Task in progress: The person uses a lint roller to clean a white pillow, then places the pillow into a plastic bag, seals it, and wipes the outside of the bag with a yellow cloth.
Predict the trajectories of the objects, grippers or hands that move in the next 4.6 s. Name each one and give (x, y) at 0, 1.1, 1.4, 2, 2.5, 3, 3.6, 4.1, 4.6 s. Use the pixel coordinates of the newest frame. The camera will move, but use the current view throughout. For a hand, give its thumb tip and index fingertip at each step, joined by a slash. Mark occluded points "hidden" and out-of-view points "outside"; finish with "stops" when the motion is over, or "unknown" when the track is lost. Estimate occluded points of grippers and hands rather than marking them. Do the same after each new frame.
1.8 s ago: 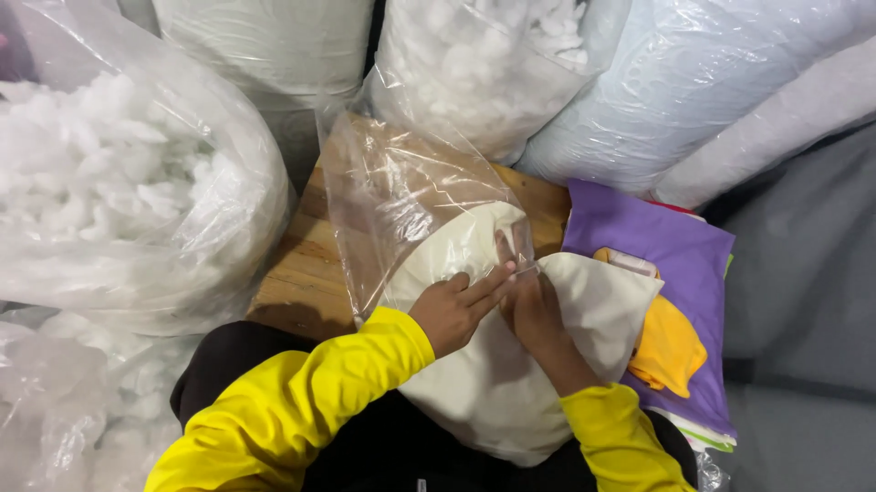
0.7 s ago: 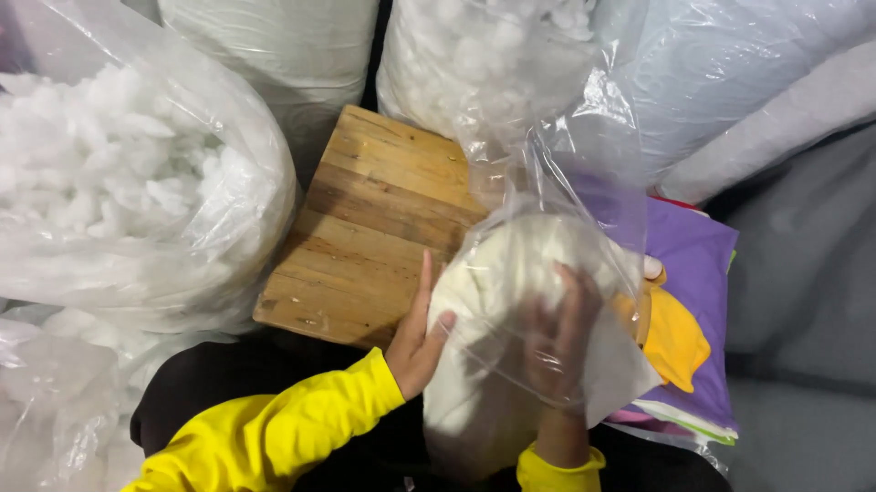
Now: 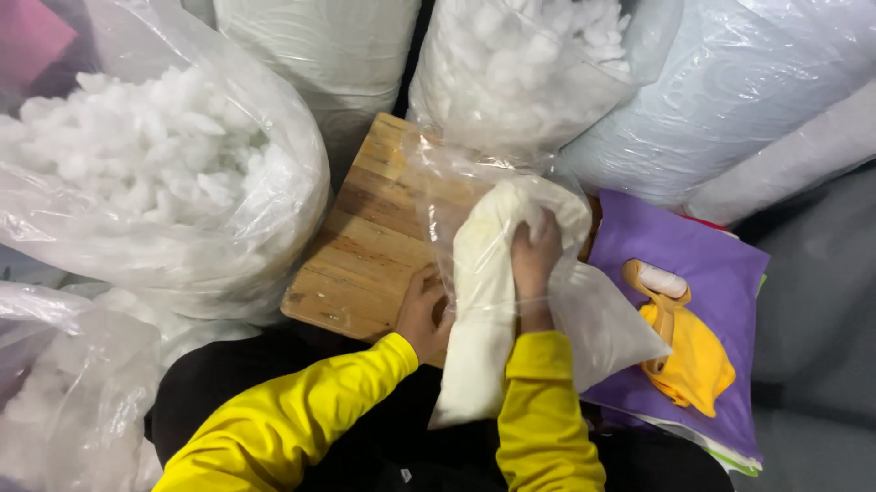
white pillow: (520, 301) (500, 334) (490, 323) (482, 301) (471, 304) (464, 253) (469, 254) (476, 243) (492, 241)
clear plastic zip bag: (500, 232) (519, 238) (507, 240) (489, 243) (467, 230) (465, 238) (470, 240) (477, 239) (493, 241)
left hand: (451, 308)/(450, 295) (435, 293)/(416, 232) (424, 308)/(453, 272) (411, 341)/(424, 289) (504, 342)/(524, 326) (496, 368)/(522, 353) (448, 330)/(468, 286) (488, 394)/(492, 385) (480, 329)/(517, 301)
right hand: (523, 222)/(541, 205) (499, 268)/(525, 242) (449, 286)/(482, 250) (462, 263)/(495, 236) (466, 276)/(494, 277) (422, 205)/(460, 172) (459, 303)/(480, 266) (484, 257)/(529, 231) (523, 343)/(555, 301)

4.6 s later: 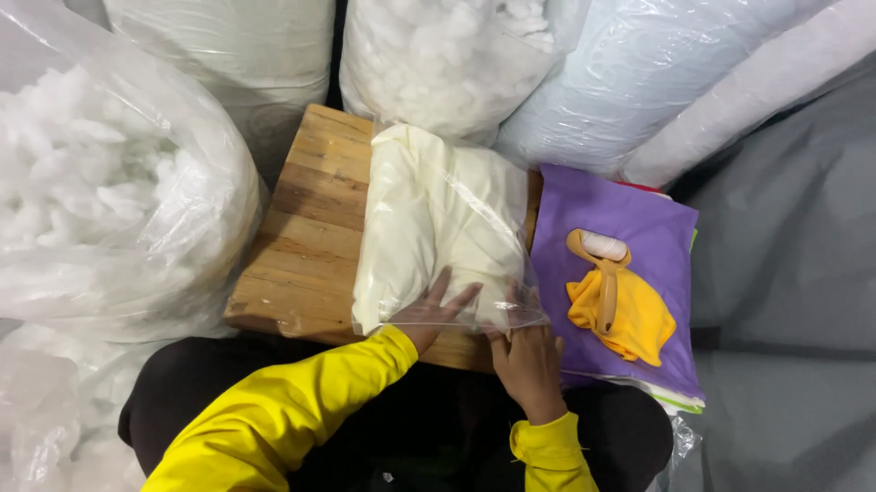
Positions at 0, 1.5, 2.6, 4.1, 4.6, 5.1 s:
white pillow: (443, 230) (443, 210) (445, 225) (459, 202) (465, 191) (465, 191)
clear plastic zip bag: (445, 230) (445, 237) (444, 243) (456, 218) (467, 208) (463, 213)
left hand: (443, 318)/(475, 286) (371, 337)/(414, 311) (425, 345)/(436, 259) (409, 367)/(447, 258) (450, 266)/(458, 260) (421, 218)/(429, 220)
right hand: (483, 327)/(510, 282) (386, 266)/(417, 213) (471, 296)/(493, 253) (527, 264)/(519, 262) (551, 283)/(545, 270) (543, 289)/(538, 281)

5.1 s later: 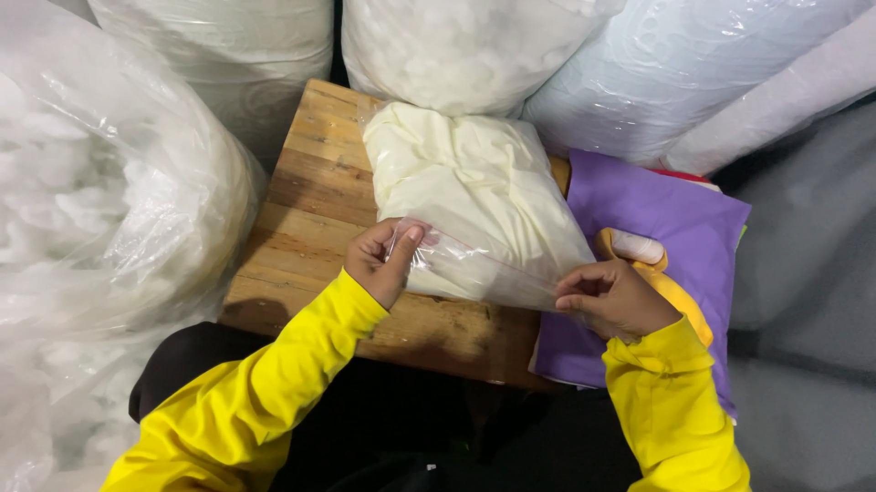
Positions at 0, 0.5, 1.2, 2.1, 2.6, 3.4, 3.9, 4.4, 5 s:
white pillow: (468, 202) (468, 202) (468, 202) (468, 202) (447, 226) (453, 218) (449, 237) (499, 285) (442, 250)
clear plastic zip bag: (471, 216) (484, 219) (466, 212) (459, 224) (450, 223) (455, 222) (453, 231) (501, 269) (449, 255)
left hand: (420, 226)/(430, 227) (445, 255)/(454, 256) (377, 220)/(388, 228) (336, 204)/(349, 215) (419, 272)/(433, 251) (443, 288)/(436, 242) (426, 290)/(428, 244) (439, 331)/(418, 231) (452, 344)/(451, 252)
right hand: (558, 302)/(553, 292) (491, 289)/(487, 281) (510, 288)/(512, 288) (596, 318)/(597, 325) (524, 307)/(507, 265) (465, 291)/(465, 251) (450, 312)/(450, 268) (538, 337)/(549, 322) (505, 329)/(503, 295)

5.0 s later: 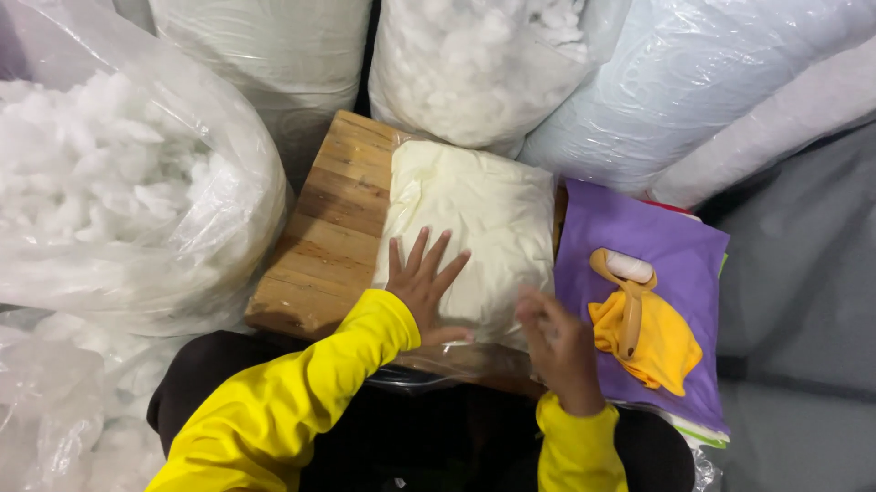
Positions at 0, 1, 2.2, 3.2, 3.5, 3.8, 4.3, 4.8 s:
yellow cloth: (650, 340) (650, 340) (637, 337) (443, 259) (503, 215) (464, 223) (518, 195) (430, 180)
left hand: (466, 339)/(467, 254) (464, 279)/(454, 227) (434, 265)/(396, 218) (450, 310)/(418, 235) (456, 311)/(422, 236) (457, 311)/(425, 238) (458, 313)/(429, 243) (456, 316)/(421, 246)
right hand: (517, 321)/(515, 292) (459, 258)/(486, 226) (645, 332)/(657, 324) (431, 303)/(409, 276) (504, 228)/(494, 202) (467, 255)/(468, 216) (512, 208)/(519, 184) (434, 203)/(429, 179)

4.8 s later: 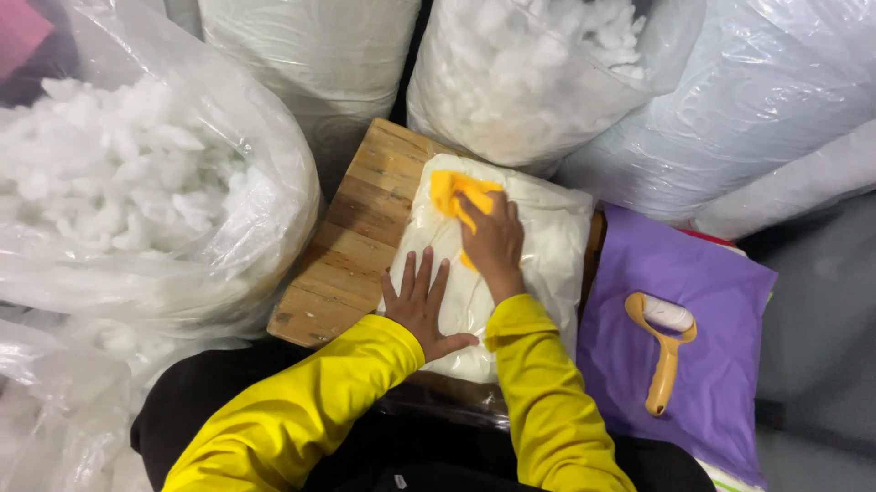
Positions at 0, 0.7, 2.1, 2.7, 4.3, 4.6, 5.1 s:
white pillow: (487, 267) (497, 277) (495, 273) (496, 273) (482, 306) (471, 311) (476, 302)
clear plastic zip bag: (485, 282) (494, 291) (491, 287) (494, 287) (479, 322) (471, 329) (473, 315)
yellow cloth: (463, 202) (460, 259) (575, 327) (475, 352) (656, 407) (557, 302) (494, 230)
left hand: (478, 341)/(446, 265) (470, 343)/(446, 271) (423, 287)/(409, 252) (422, 286)/(407, 256) (461, 347)/(446, 274) (447, 279)/(424, 234) (449, 291)/(423, 250)
right hand: (461, 220)/(459, 195) (457, 273)/(467, 247) (563, 337)/(579, 322) (472, 370)/(471, 344) (625, 388)/(677, 387) (566, 305)/(584, 265) (487, 235)/(497, 216)

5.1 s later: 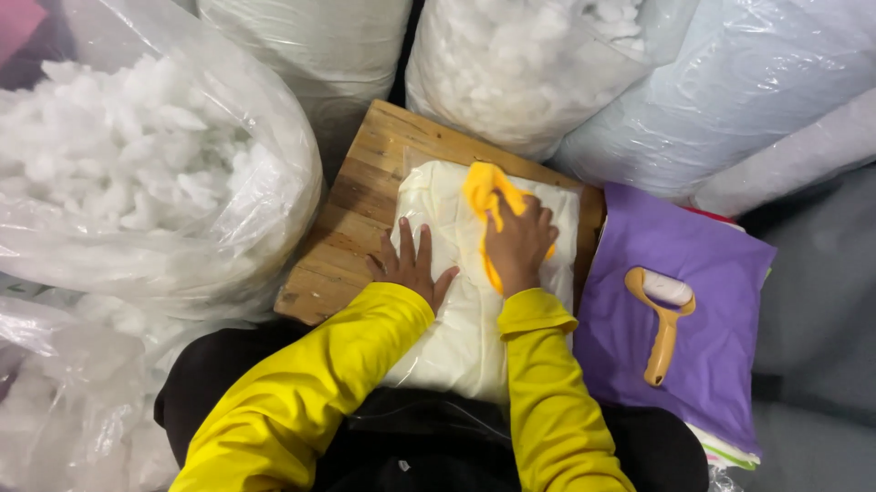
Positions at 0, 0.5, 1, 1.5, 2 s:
yellow cloth: (495, 208) (565, 256) (505, 268) (554, 311) (541, 320)
left hand: (452, 269)/(425, 231) (434, 262)/(405, 230) (444, 286)/(430, 245) (442, 286)/(424, 244) (433, 275)/(393, 226)
right hand: (488, 214)/(498, 195) (574, 243)/(578, 243) (492, 279)/(507, 254) (545, 308)/(568, 286) (531, 328)/(548, 309)

